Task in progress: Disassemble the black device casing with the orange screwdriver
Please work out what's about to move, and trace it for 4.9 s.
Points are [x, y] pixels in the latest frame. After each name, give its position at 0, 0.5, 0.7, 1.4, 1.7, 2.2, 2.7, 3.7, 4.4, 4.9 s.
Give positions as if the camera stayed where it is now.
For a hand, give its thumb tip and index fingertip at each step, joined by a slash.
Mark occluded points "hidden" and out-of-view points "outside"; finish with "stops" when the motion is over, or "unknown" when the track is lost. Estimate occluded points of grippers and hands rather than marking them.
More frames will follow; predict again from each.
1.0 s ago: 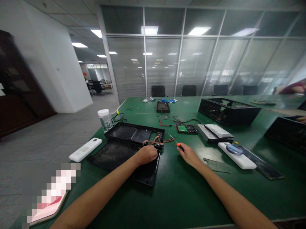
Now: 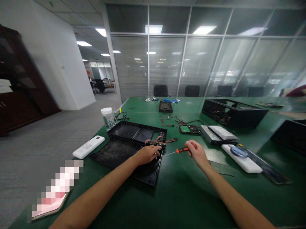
orange-handled screwdriver: [178, 151] [172, 152] [171, 151] [163, 147] [162, 147] [162, 147] [171, 142] [163, 211] [176, 168] [181, 152]
black hinged device casing with ribbon cables: [132, 145] [133, 145] [133, 145] [132, 144] [132, 144] [132, 144] [133, 144] [138, 150] [144, 141] [136, 150]
left hand: [157, 156]/[162, 149] [158, 156]/[163, 148] [157, 156]/[163, 147] [157, 156]/[162, 149] [157, 156]/[162, 149] [157, 156]/[162, 150] [158, 156]/[161, 154] [141, 144]/[140, 142] [147, 161]/[149, 158] [133, 191]/[135, 191]
right hand: [186, 143]/[185, 146] [180, 148]/[179, 150] [175, 146]/[177, 149] [160, 136]/[167, 139] [161, 137]/[167, 139] [162, 138]/[167, 140] [174, 135]/[178, 141] [167, 205]/[165, 203] unknown

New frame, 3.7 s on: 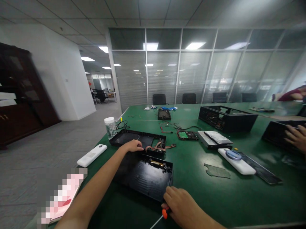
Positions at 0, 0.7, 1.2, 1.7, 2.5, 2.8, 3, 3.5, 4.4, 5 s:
orange-handled screwdriver: [164, 213] [176, 173] [180, 157] [180, 154] [178, 155] [179, 151] [180, 151] [173, 144] [171, 154] [164, 151]
black hinged device casing with ribbon cables: [140, 156] [145, 147] [138, 156] [137, 155] stops
left hand: [143, 150]/[141, 149] [149, 164]/[150, 162] [137, 194]/[139, 194] [141, 157]/[141, 153] [153, 154]/[156, 156] [161, 159]/[162, 159] [160, 160]/[161, 161] stops

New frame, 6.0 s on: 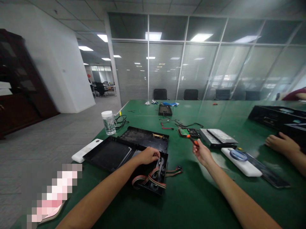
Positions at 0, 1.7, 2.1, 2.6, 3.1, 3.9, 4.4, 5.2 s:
orange-handled screwdriver: [190, 138] [182, 224] [173, 182] [179, 163] [184, 150] [184, 150] [184, 151] [175, 141]
black hinged device casing with ribbon cables: [134, 148] [143, 157] [143, 148] [134, 155] [135, 149] stops
left hand: [158, 159]/[159, 159] [145, 151]/[145, 149] [147, 149]/[146, 150] [131, 190]/[129, 193] [145, 174]/[146, 171] [162, 162]/[160, 164] [160, 159]/[159, 160] [159, 159]/[164, 156]
right hand: [198, 139]/[194, 143] [181, 218]/[184, 214] [176, 182]/[173, 179] [170, 157]/[162, 150] [183, 150]/[178, 147] [181, 150]/[178, 150] [181, 150]/[177, 150] [183, 144]/[183, 142]

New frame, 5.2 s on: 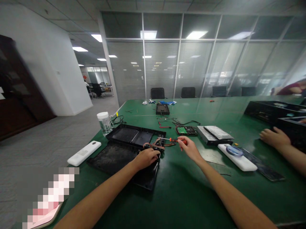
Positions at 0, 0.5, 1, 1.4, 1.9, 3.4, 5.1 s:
orange-handled screwdriver: [172, 140] [171, 152] [168, 153] [159, 146] [160, 148] [172, 146] hidden
black hinged device casing with ribbon cables: [130, 149] [131, 149] [130, 148] [130, 148] [130, 147] [129, 149] [138, 150]
left hand: [156, 159]/[160, 155] [155, 160]/[159, 154] [155, 160]/[160, 153] [155, 160]/[158, 154] [155, 160]/[160, 149] [156, 160]/[161, 151] [139, 172]/[143, 170]
right hand: [180, 142]/[179, 141] [178, 145]/[178, 148] [171, 147]/[172, 148] [155, 143]/[161, 143] [158, 140]/[163, 140] [180, 137]/[176, 142] unknown

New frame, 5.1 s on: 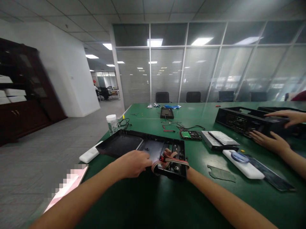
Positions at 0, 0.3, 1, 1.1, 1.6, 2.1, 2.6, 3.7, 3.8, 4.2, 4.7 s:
orange-handled screwdriver: hidden hidden [183, 152] [183, 151] [176, 158] [182, 153] [183, 152] [176, 153] stops
black hinged device casing with ribbon cables: [143, 150] [142, 155] [137, 152] stops
left hand: [144, 170]/[148, 168] [141, 185]/[144, 187] [150, 155]/[149, 154] [149, 154]/[150, 155] [152, 154]/[156, 154] [162, 157]/[163, 159] stops

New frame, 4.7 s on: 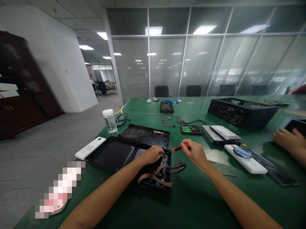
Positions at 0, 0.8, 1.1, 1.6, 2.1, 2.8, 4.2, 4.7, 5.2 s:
orange-handled screwdriver: [175, 149] [168, 145] [168, 144] [167, 144] [168, 144] [192, 132] [165, 162] [178, 155] [181, 151]
black hinged device casing with ribbon cables: [136, 147] [136, 147] [136, 147] [136, 147] [136, 147] [134, 147] [143, 138] [136, 148] [137, 144]
left hand: [163, 156]/[165, 156] [162, 156]/[164, 157] [162, 156]/[164, 157] [162, 156]/[164, 157] [162, 156]/[164, 157] [153, 153]/[153, 153] [145, 153]/[146, 152] [133, 183]/[135, 183] [158, 162]/[161, 160]
right hand: [182, 145]/[181, 146] [166, 137]/[173, 140] [166, 134]/[173, 138] [168, 135]/[171, 138] [167, 136]/[171, 138] [193, 138]/[191, 139] [170, 167]/[168, 163] [181, 153]/[175, 147] [181, 152]/[177, 146]

